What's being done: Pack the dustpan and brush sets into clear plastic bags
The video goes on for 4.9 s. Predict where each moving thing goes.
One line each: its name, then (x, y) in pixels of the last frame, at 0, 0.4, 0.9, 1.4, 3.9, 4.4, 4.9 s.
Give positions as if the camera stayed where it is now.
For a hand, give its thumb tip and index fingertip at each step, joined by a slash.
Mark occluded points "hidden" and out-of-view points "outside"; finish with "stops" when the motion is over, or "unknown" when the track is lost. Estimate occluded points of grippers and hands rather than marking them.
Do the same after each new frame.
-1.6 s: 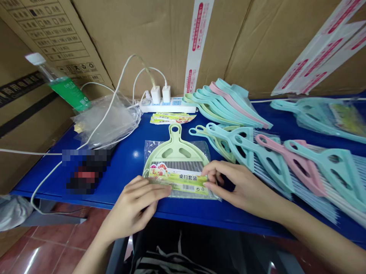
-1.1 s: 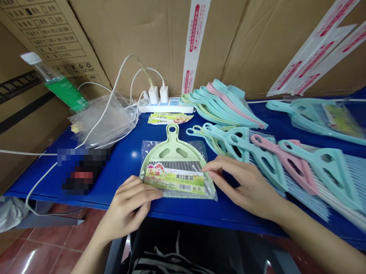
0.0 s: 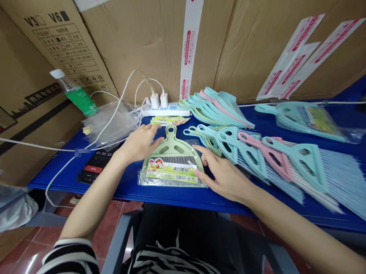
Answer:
bagged green dustpan and brush set: (172, 159) (171, 163) (169, 161) (198, 172) hidden hidden (299, 113)
left hand: (161, 139)/(161, 131) (167, 140)/(166, 139) (165, 139)/(159, 133) (182, 142)/(168, 133) (179, 150)/(184, 144) (179, 149)/(185, 144) (183, 153)/(188, 156)
right hand: (195, 167)/(190, 148) (194, 167)/(187, 148) (229, 166)/(210, 140) (218, 184)/(205, 161) unknown

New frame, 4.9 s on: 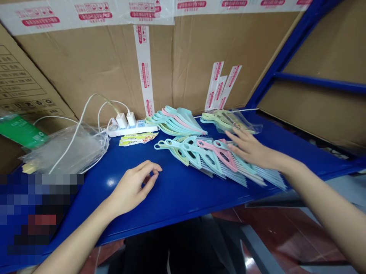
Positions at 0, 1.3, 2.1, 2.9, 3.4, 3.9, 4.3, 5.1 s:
light blue dustpan: (185, 116) (188, 113) (187, 112) (146, 181) (145, 185) (145, 191) (149, 195) (150, 193)
light blue hand brush: (252, 164) (252, 164) (255, 153) (241, 151) (186, 162) (166, 174) (154, 183) (143, 187)
left hand: (156, 173)/(161, 174) (196, 125)/(195, 129) (187, 123)/(187, 129) (138, 209)/(150, 210) (143, 217)/(152, 215) (145, 225)/(152, 226) (89, 204)/(98, 196) (103, 193)/(107, 176)
right hand: (221, 144)/(221, 133) (223, 150)/(214, 145) (224, 150)/(216, 146) (209, 153)/(202, 149) (161, 179)/(156, 176) (140, 190)/(141, 191) (128, 192)/(129, 191) (120, 189)/(117, 189)

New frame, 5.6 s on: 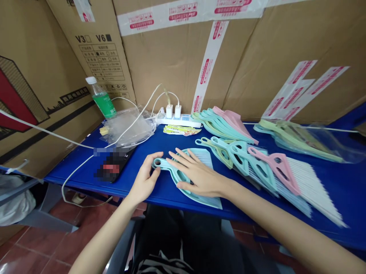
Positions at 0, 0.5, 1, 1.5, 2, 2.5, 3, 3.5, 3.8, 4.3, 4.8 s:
light blue dustpan: (192, 177) (194, 176) (194, 175) (194, 175) (194, 174) (190, 172) (188, 173) stops
light blue hand brush: (189, 173) (191, 172) (192, 172) (192, 173) (191, 172) (187, 170) (184, 170) stops
yellow-green printed label card: hidden hidden hidden hidden hidden hidden hidden hidden (181, 128) (179, 128) (189, 135)
left hand: (159, 165)/(164, 154) (156, 167)/(167, 151) (156, 167)/(169, 151) (157, 167)/(170, 152) (158, 165)/(168, 150) (155, 163)/(164, 149) (155, 163)/(162, 149) (153, 163)/(160, 150) stops
right hand: (172, 188)/(164, 161) (170, 185)/(163, 159) (171, 184)/(164, 160) (170, 184)/(164, 159) (169, 184)/(167, 154) (176, 186)/(174, 156) (204, 203)/(194, 172) (213, 181)/(201, 176) (192, 132)/(190, 132) (183, 137)/(183, 130) (193, 141)/(193, 148)

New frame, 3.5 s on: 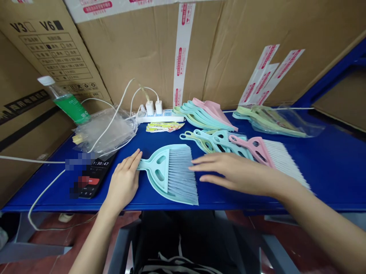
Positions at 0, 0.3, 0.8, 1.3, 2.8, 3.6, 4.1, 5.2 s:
light blue dustpan: (173, 173) (171, 173) (172, 173) (172, 173) (172, 173) (171, 174) (173, 173) (181, 156)
light blue hand brush: (169, 170) (168, 170) (168, 171) (168, 171) (168, 171) (167, 172) (169, 171) (177, 155)
yellow-green printed label card: hidden (162, 126) (161, 126) (170, 133) (181, 171) (183, 172) (185, 173) (195, 154)
left hand: (136, 168)/(143, 153) (135, 168)/(141, 154) (134, 169)/(141, 154) (134, 169)/(142, 154) (132, 171)/(143, 155) (131, 175)/(147, 158) (138, 173)/(153, 160) (149, 144)/(153, 134)
right hand: (198, 178)/(187, 174) (173, 129)/(172, 129) (166, 135)/(166, 127) (175, 139)/(176, 145) (173, 190)/(169, 158) (180, 178)/(174, 150) (188, 157)/(186, 141) (192, 154)/(190, 136)

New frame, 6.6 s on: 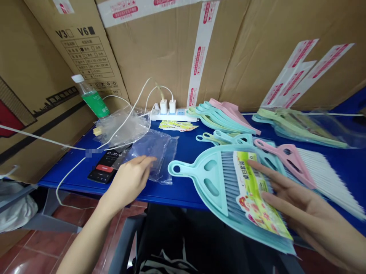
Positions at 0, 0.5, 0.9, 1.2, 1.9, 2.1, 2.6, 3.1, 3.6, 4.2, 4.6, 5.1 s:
light blue dustpan: (229, 187) (206, 172) (194, 164) (188, 164) (179, 164) (179, 165) (171, 165) (173, 166) (173, 167) (169, 167) (166, 167) (171, 164)
light blue hand brush: (222, 183) (202, 168) (190, 160) (184, 161) (176, 161) (175, 162) (167, 162) (170, 163) (170, 164) (165, 163) (163, 163) (168, 160)
yellow-green printed label card: (256, 193) (226, 174) (210, 166) (203, 165) (194, 165) (193, 166) (193, 167) (190, 166) (187, 170) (181, 169) (178, 171) (184, 171)
clear plastic bag: (150, 155) (153, 154) (153, 159) (158, 160) (165, 162) (165, 163) (169, 167) (172, 169) (171, 169) (171, 170) (171, 170) (176, 173)
left hand: (148, 164)/(156, 161) (158, 157)/(158, 160) (161, 159)/(162, 164) (169, 160)/(169, 167) (144, 151)/(146, 154) (143, 151)/(146, 155) (133, 149)/(135, 152) (135, 148)/(137, 152) (136, 149)/(137, 152) (133, 148)/(135, 150) (132, 145)/(133, 149) (178, 201)/(184, 198)
right hand: (258, 186)/(238, 159) (229, 171)/(221, 149) (214, 163)/(210, 143) (207, 164)/(203, 143) (196, 163)/(191, 144) (194, 165)/(187, 148) (198, 168)/(189, 150) (192, 174)/(185, 155) (186, 177)/(186, 155) (195, 174)/(190, 158) (195, 176)/(190, 159) (198, 180)/(196, 163)

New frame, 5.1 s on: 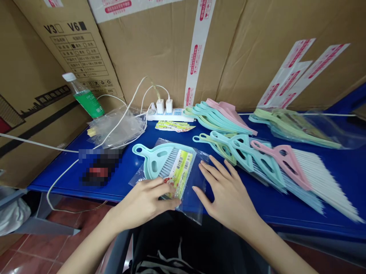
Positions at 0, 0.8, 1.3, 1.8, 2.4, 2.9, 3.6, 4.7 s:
light blue dustpan: (166, 167) (176, 157) (176, 159) (177, 158) stops
light blue hand brush: (164, 163) (175, 154) (175, 155) (177, 153) stops
yellow-green printed label card: (180, 174) (179, 169) (175, 170) (175, 168) (176, 167) (175, 168) (175, 168) (178, 167)
clear plastic bag: (170, 177) (179, 170) (178, 171) (178, 168) (179, 168) (177, 169) (177, 168) (178, 161)
left hand: (173, 206)/(179, 203) (151, 181)/(161, 185) (143, 175)/(153, 180) (145, 168)/(156, 169) (155, 179)/(162, 179) (139, 180)/(156, 182) (152, 181)/(155, 180) (156, 166)/(154, 174)
right hand: (194, 183)/(192, 165) (211, 194)/(202, 181) (211, 178)/(198, 169) (209, 178)/(199, 178) (211, 177)/(199, 182) (215, 183)/(201, 184) (203, 189)/(200, 181) (204, 170)/(200, 169)

